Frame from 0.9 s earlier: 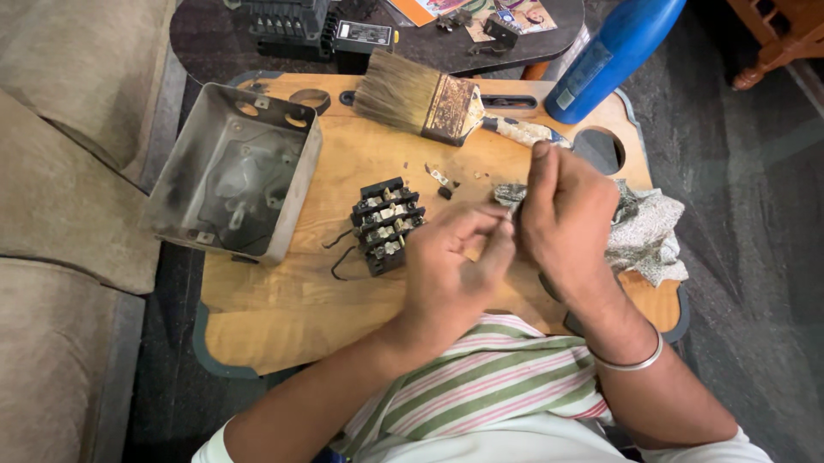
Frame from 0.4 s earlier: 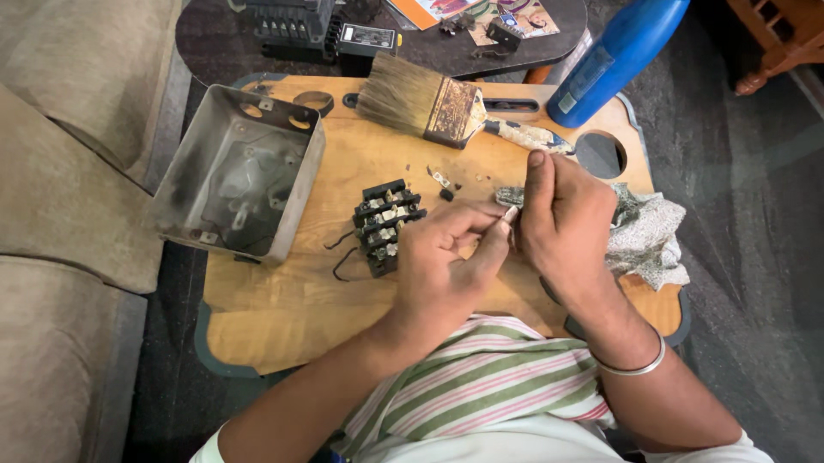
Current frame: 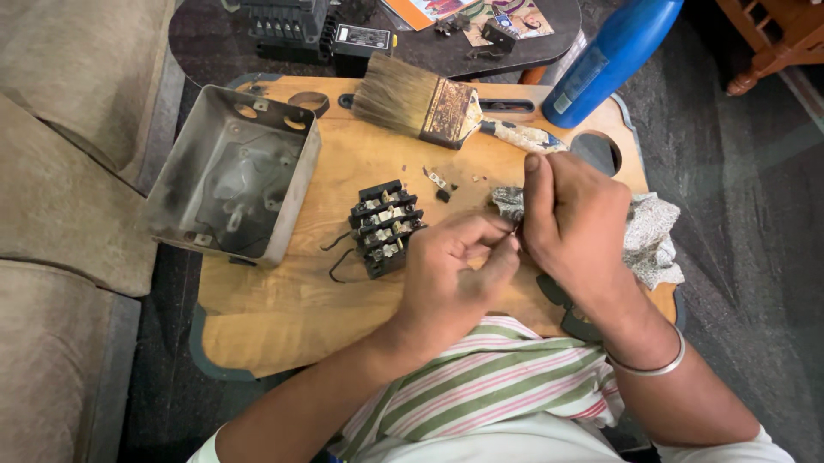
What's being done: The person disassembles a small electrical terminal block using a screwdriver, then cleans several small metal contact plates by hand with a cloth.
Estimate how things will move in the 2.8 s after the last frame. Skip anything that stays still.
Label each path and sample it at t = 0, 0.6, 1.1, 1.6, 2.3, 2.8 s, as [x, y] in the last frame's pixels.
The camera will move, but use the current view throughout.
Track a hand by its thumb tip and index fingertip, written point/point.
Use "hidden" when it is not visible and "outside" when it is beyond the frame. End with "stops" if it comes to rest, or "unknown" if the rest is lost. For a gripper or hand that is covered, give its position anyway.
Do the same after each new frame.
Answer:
small worn abrasive disc with yellow mark: hidden hidden hidden hidden [577, 247] [534, 236]
right hand: [533, 156]/[541, 186] [532, 151]/[540, 187] [529, 162]/[541, 195] [534, 156]/[540, 186] [596, 190]/[567, 218] [554, 188]/[561, 195]

